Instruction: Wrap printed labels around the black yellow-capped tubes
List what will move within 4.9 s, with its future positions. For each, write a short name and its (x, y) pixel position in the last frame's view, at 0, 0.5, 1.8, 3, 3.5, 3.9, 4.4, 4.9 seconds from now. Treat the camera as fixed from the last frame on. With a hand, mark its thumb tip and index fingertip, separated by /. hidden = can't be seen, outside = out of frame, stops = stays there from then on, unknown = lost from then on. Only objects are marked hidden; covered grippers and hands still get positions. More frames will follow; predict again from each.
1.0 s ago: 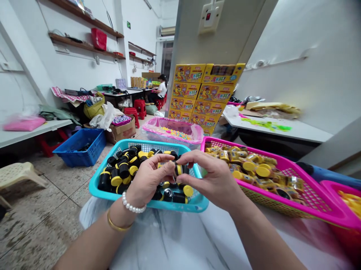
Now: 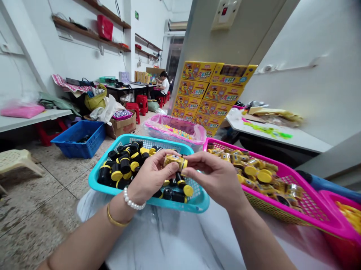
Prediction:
black tube with yellow cap: (177, 163) (178, 167) (177, 163) (224, 143) hidden hidden hidden hidden
printed yellow label sleeve: (174, 162) (175, 167) (175, 163) (223, 142) hidden hidden hidden hidden
black tube with yellow cap: hidden hidden hidden hidden hidden (192, 164) (205, 180) (198, 184)
printed yellow label sleeve: hidden hidden hidden outside outside outside (193, 183) (181, 191)
left hand: (183, 162)/(180, 160) (179, 156)/(175, 167) (176, 152)/(169, 161) (183, 160)/(175, 164) outside (207, 266)/(206, 264) (190, 184)/(187, 170) (178, 169)/(177, 155)
right hand: (180, 169)/(182, 163) (183, 161)/(178, 166) (179, 163)/(180, 160) (216, 152)/(217, 142) (183, 187)/(183, 183) (193, 165)/(185, 161) (191, 164)/(193, 169) (176, 180)/(185, 186)

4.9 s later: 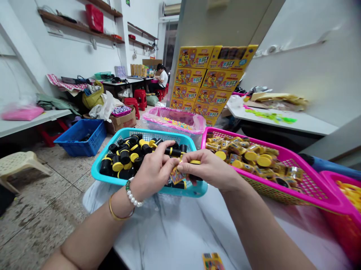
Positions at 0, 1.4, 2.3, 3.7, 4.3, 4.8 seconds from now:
black tube with yellow cap: (195, 170) (192, 156) (187, 146) (190, 144) (184, 148) (185, 149)
printed yellow label sleeve: (178, 176) (175, 150) (171, 148) stops
left hand: (175, 158)/(175, 144) (178, 152)/(174, 155) (168, 148)/(167, 149) (169, 146)/(162, 149) (167, 144)/(163, 149) (171, 143)/(168, 142)
right hand: (173, 167)/(183, 174) (177, 150)/(179, 156) (182, 148)/(189, 144) (193, 139)/(193, 140) (180, 145)/(187, 145) (177, 156)/(184, 145)

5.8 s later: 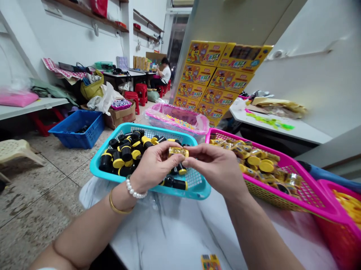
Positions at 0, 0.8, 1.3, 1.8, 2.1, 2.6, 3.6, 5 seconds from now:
black tube with yellow cap: (180, 153) (201, 155) hidden hidden hidden hidden hidden hidden
printed yellow label sleeve: (177, 153) (197, 153) hidden hidden hidden hidden hidden hidden
printed yellow label sleeve: (211, 262) (211, 262) outside (188, 162) (195, 167) (191, 153) (181, 154) (174, 146)
left hand: (189, 155)/(185, 152) (192, 156)/(186, 158) (218, 264)/(214, 269) (185, 166)/(188, 147) (188, 164)/(176, 142) (188, 152)/(182, 159) (180, 149)/(174, 151) (170, 144)/(166, 144)
right hand: (181, 161)/(184, 152) (208, 154)/(205, 148) (227, 139)/(227, 135) (180, 170)/(189, 179) (184, 154)/(190, 165) (191, 144)/(195, 160) (186, 163)/(186, 157) (188, 150)/(187, 140)

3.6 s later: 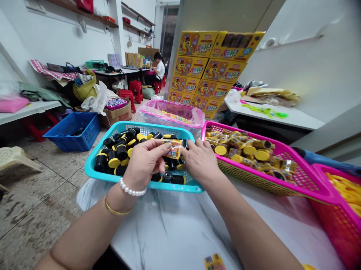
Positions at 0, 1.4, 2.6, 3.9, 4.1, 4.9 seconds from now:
printed yellow label sleeve: (174, 149) (168, 140) (173, 147) (170, 150) (169, 156) (161, 150)
black tube with yellow cap: hidden (183, 139) (185, 152) (175, 152) (175, 156) (171, 153)
left hand: (175, 144)/(169, 146) (164, 139)/(161, 140) (171, 140)/(167, 145) (178, 142)/(175, 147) (175, 138)/(174, 146) (171, 137)/(167, 163)
right hand: (183, 158)/(183, 152) (183, 145)/(182, 134) (184, 154)/(185, 149) (179, 148)/(181, 153) (180, 159)/(175, 146) (177, 155)/(179, 153)

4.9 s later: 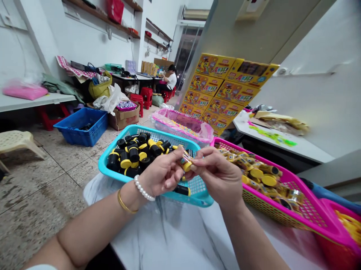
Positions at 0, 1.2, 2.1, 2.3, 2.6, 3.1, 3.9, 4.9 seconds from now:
printed yellow label sleeve: hidden outside (201, 157) (198, 158) (197, 155) (195, 155) (184, 152) (177, 151)
left hand: (186, 148)/(180, 172) outside (192, 164)/(188, 168) (196, 162)/(185, 164) (192, 158)/(180, 157) (189, 156)/(173, 156) (188, 155)/(172, 150) (183, 153)/(169, 148)
right hand: (192, 166)/(195, 165) (234, 148)/(237, 152) (197, 158)/(196, 167) (191, 158)/(191, 171) (191, 155)/(191, 169) (193, 154)/(190, 169) (178, 160)/(181, 177) (188, 173)/(182, 168)

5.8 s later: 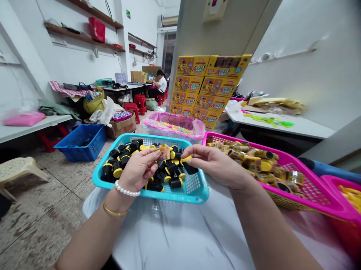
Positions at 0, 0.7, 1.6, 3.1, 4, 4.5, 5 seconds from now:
printed yellow label sleeve: (164, 152) (162, 151) (164, 152) (168, 157) (167, 157) (168, 163) (166, 165)
black tube with yellow cap: (190, 164) (183, 185) hidden hidden hidden hidden hidden
black tube with yellow cap: hidden hidden (186, 169) (182, 157) (181, 159) (178, 165) (172, 165)
left hand: (164, 152)/(161, 154) (162, 152)/(161, 153) (166, 153)/(162, 155) (166, 152)/(163, 159) (165, 151)/(162, 156) (179, 167)/(176, 159) (173, 158)/(173, 162)
right hand: (186, 161)/(182, 159) (186, 185)/(179, 178) (186, 179)/(176, 168) (178, 161)/(182, 156) (176, 163)/(183, 157) (181, 171)/(178, 160) (178, 168)/(175, 164)

